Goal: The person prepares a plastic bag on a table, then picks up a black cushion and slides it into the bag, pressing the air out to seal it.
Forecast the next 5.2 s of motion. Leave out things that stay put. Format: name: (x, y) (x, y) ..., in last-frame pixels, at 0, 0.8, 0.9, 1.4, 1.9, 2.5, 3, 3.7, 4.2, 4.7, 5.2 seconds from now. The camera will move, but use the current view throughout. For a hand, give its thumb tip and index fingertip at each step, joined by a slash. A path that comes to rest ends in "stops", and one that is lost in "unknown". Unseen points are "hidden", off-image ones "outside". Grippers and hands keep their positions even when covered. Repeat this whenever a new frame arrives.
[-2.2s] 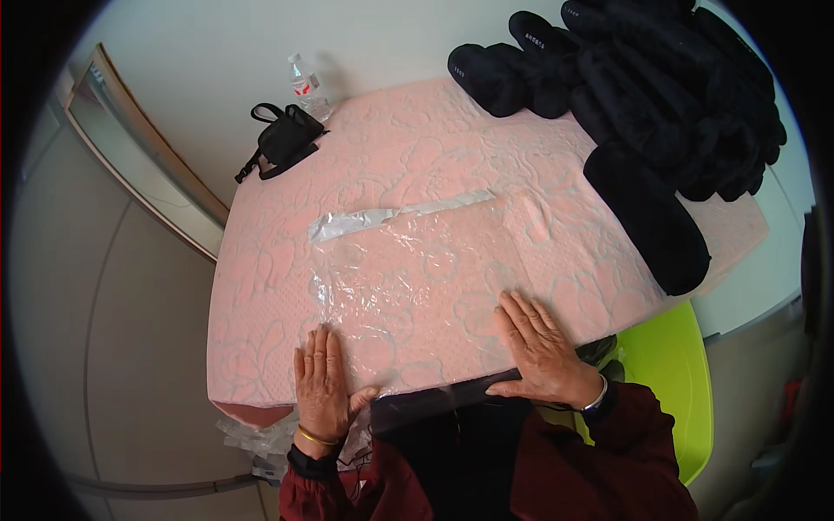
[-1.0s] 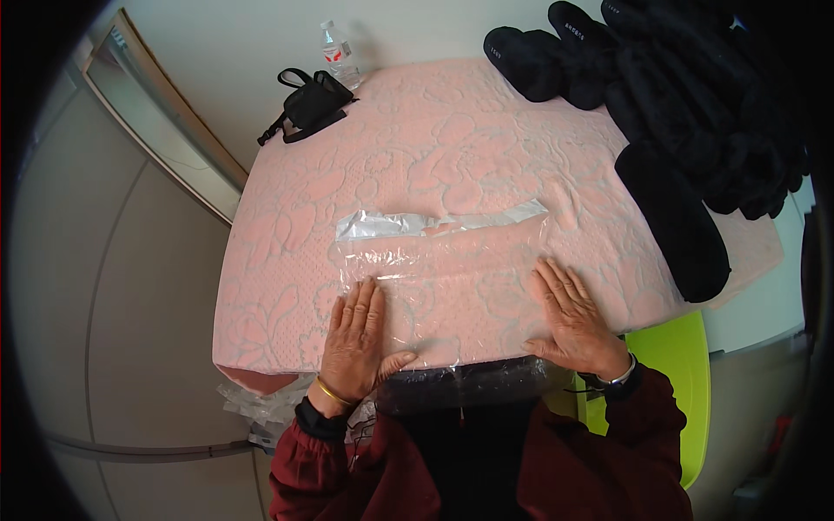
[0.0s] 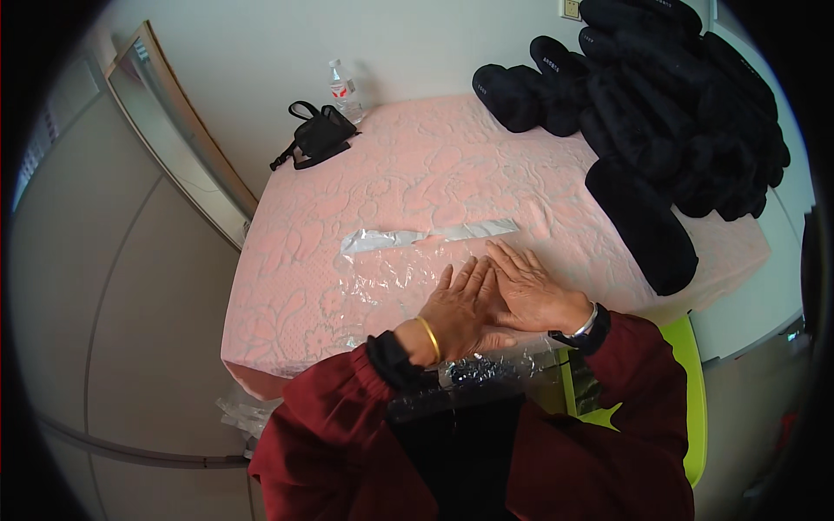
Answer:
clear plastic bag with white handle strip: (437, 319) (438, 315) (437, 314) (446, 325) (361, 248) (351, 130) (421, 198) (408, 242) (427, 252) (454, 260) (443, 256)
left hand: (501, 345)/(480, 270) (353, 289)/(325, 259) (356, 285)/(331, 261) (359, 282)/(352, 280) (218, 185)/(231, 178) (234, 296)/(253, 264) (352, 332)/(367, 331) (373, 343)/(373, 329) (361, 348)/(365, 343) (359, 346)/(362, 335) (468, 363)/(460, 322)
right hand: (486, 319)/(489, 258) (508, 287)/(513, 238) (510, 268)/(519, 229) (523, 243)/(523, 238) (525, 256)/(525, 235) (536, 210)/(506, 221) (555, 255)/(533, 265) (551, 247)/(543, 251) (552, 295)/(555, 301) (568, 318)/(578, 315) (487, 358)/(479, 303)

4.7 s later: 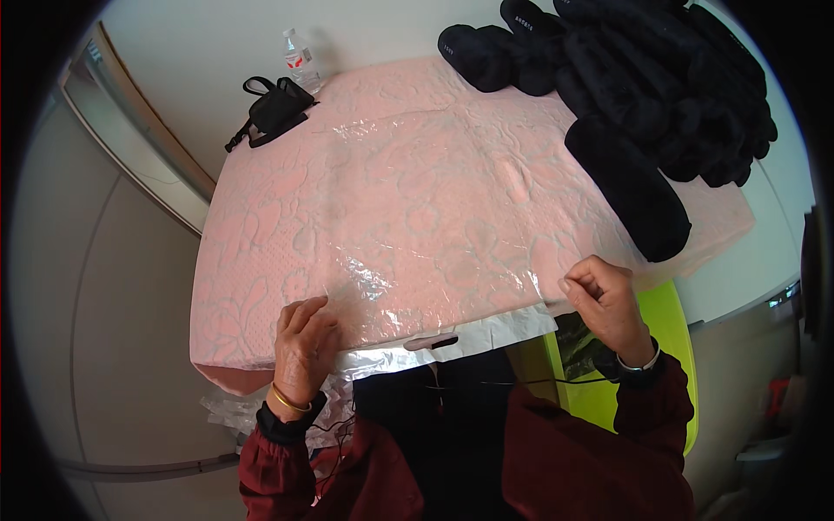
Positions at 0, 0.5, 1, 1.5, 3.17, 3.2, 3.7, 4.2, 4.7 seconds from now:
clear plastic bag with white handle strip: (427, 232) (415, 228) (409, 216) (413, 227) (424, 241) (424, 244) (420, 245) (415, 246) (422, 263)
left hand: (331, 333)/(332, 322) (450, 343)/(438, 300) (415, 353)/(373, 283) (376, 373)/(321, 311) (400, 375)/(348, 314) (397, 381)/(345, 321) (497, 372)/(459, 292) (377, 347)/(327, 282) (399, 377)/(346, 310)
right hand: (558, 291)/(568, 287) (469, 335)/(458, 278) (497, 335)/(486, 260) (508, 342)/(510, 263) (508, 363)/(525, 286) (508, 367)/(527, 291) (461, 353)/(466, 279) (502, 337)/(516, 250) (485, 361)/(505, 274)

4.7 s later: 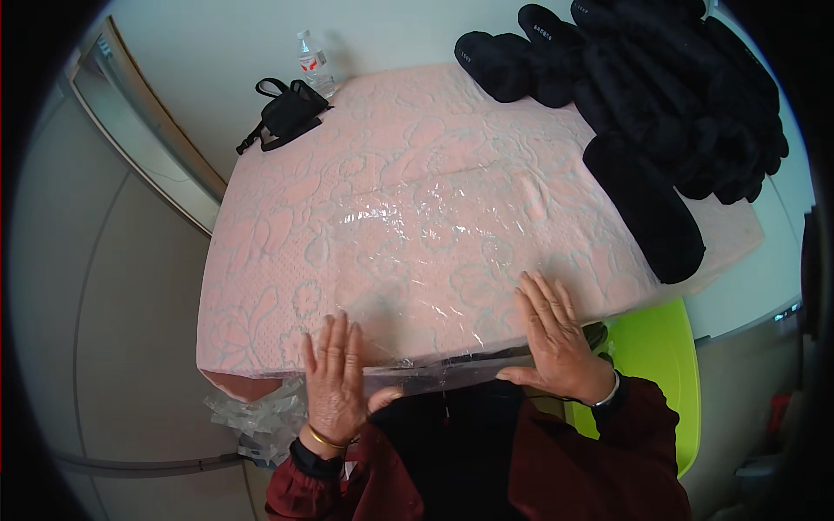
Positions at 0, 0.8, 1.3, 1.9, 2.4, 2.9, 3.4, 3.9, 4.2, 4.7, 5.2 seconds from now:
clear plastic bag with white handle strip: (437, 280) (432, 276) (462, 288) (452, 283) (461, 300) (465, 297) (454, 287) (479, 278) (474, 267) (476, 265) (432, 262)
left hand: (409, 394)/(358, 325) (375, 366)/(330, 303) (451, 387)/(397, 309) (411, 345)/(367, 283) (380, 353)/(330, 272) (500, 315)/(487, 243) (398, 254)/(366, 204) (363, 314)/(341, 261) (334, 362)/(305, 319) (371, 378)/(370, 362) (288, 315)/(259, 285)
right hand: (495, 380)/(519, 293) (514, 337)/(531, 264) (498, 352)/(521, 278) (520, 307)/(533, 246) (529, 307)/(542, 241) unknown

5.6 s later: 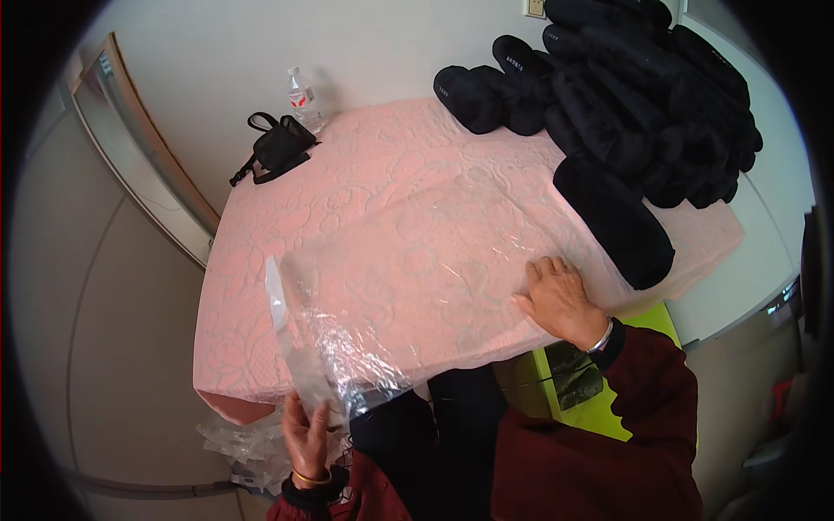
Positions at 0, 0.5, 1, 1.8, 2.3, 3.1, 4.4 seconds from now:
clear plastic bag with white handle strip: (417, 280) (424, 282) (417, 277) (407, 283) (399, 292) (388, 303) (422, 276)
left hand: (321, 401)/(299, 377) (287, 371)/(271, 349) (280, 368)/(263, 343) (441, 381)/(410, 314) (346, 389)/(309, 331) (442, 375)/(407, 319) (390, 421)/(373, 394)
right hand: (514, 307)/(523, 262) (405, 402)/(406, 332) (538, 331)/(545, 280) (439, 363)/(433, 307) (512, 348)/(518, 293) (469, 375)/(471, 299) (502, 336)/(519, 289)

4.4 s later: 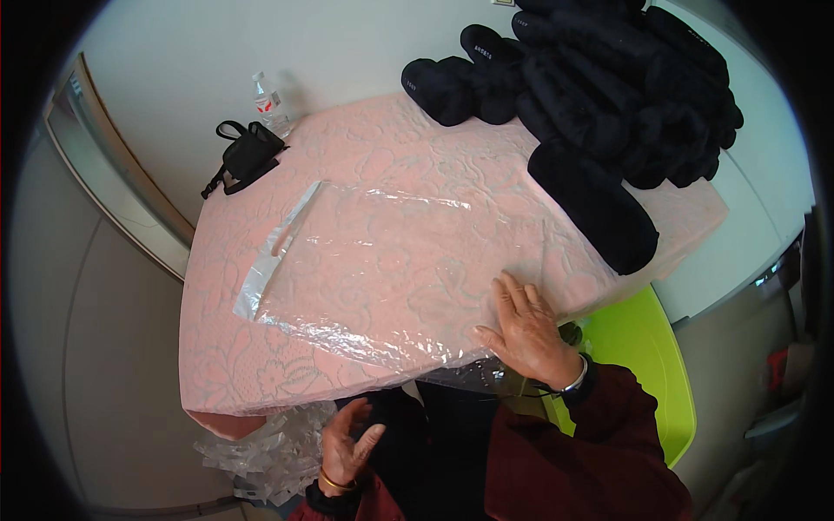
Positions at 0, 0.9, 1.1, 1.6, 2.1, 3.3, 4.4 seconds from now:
clear plastic bag with white handle strip: (397, 276) (366, 270) (367, 274) (351, 281) (354, 274) (353, 276) (363, 267)
left hand: (379, 427)/(358, 401) (296, 348)/(270, 319) (285, 352)/(266, 322) (398, 381)/(369, 331) (355, 397)/(299, 341) (388, 354)/(392, 331) (358, 401)/(305, 337)
right hand: (485, 331)/(500, 283) (469, 389)/(457, 358) (483, 354)/(477, 324) (444, 357)/(437, 302) (462, 381)/(460, 296) (467, 333)/(452, 321) (470, 350)/(466, 297)

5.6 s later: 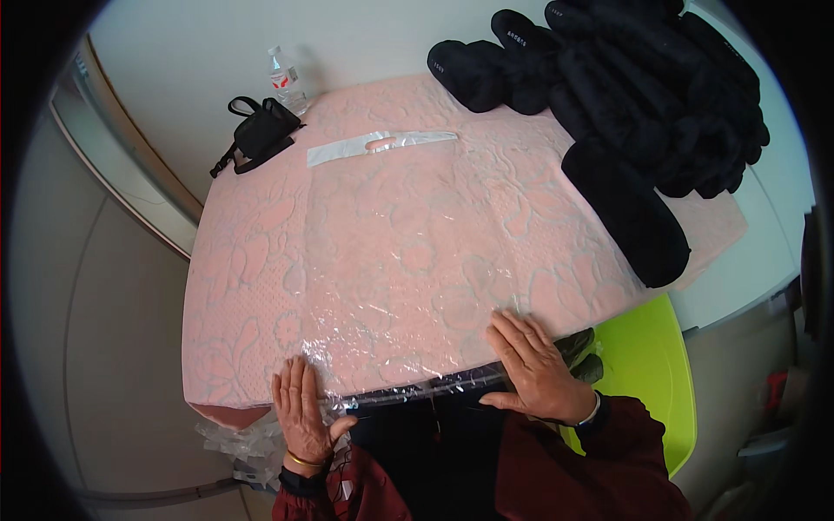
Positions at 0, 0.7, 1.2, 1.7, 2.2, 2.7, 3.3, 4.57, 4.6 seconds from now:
clear plastic bag with white handle strip: (404, 267) (410, 263) (403, 270) (404, 287) (393, 285) (388, 284) (383, 284) (380, 286) (376, 288)
left hand: (359, 417)/(306, 366) (425, 385)/(374, 325) (387, 408)/(320, 351) (424, 414)/(362, 347) (379, 403)/(321, 346) (410, 418)/(404, 390) (403, 440)/(392, 428) (271, 386)/(279, 384) (266, 382)/(272, 379)
right hand: (483, 396)/(494, 328) (470, 377)/(480, 299) (492, 383)/(508, 296) (487, 386)/(485, 308) (477, 367)/(495, 290) (450, 388)/(452, 339) (456, 369)/(453, 323) (467, 365)/(469, 316) (477, 360)/(480, 311)

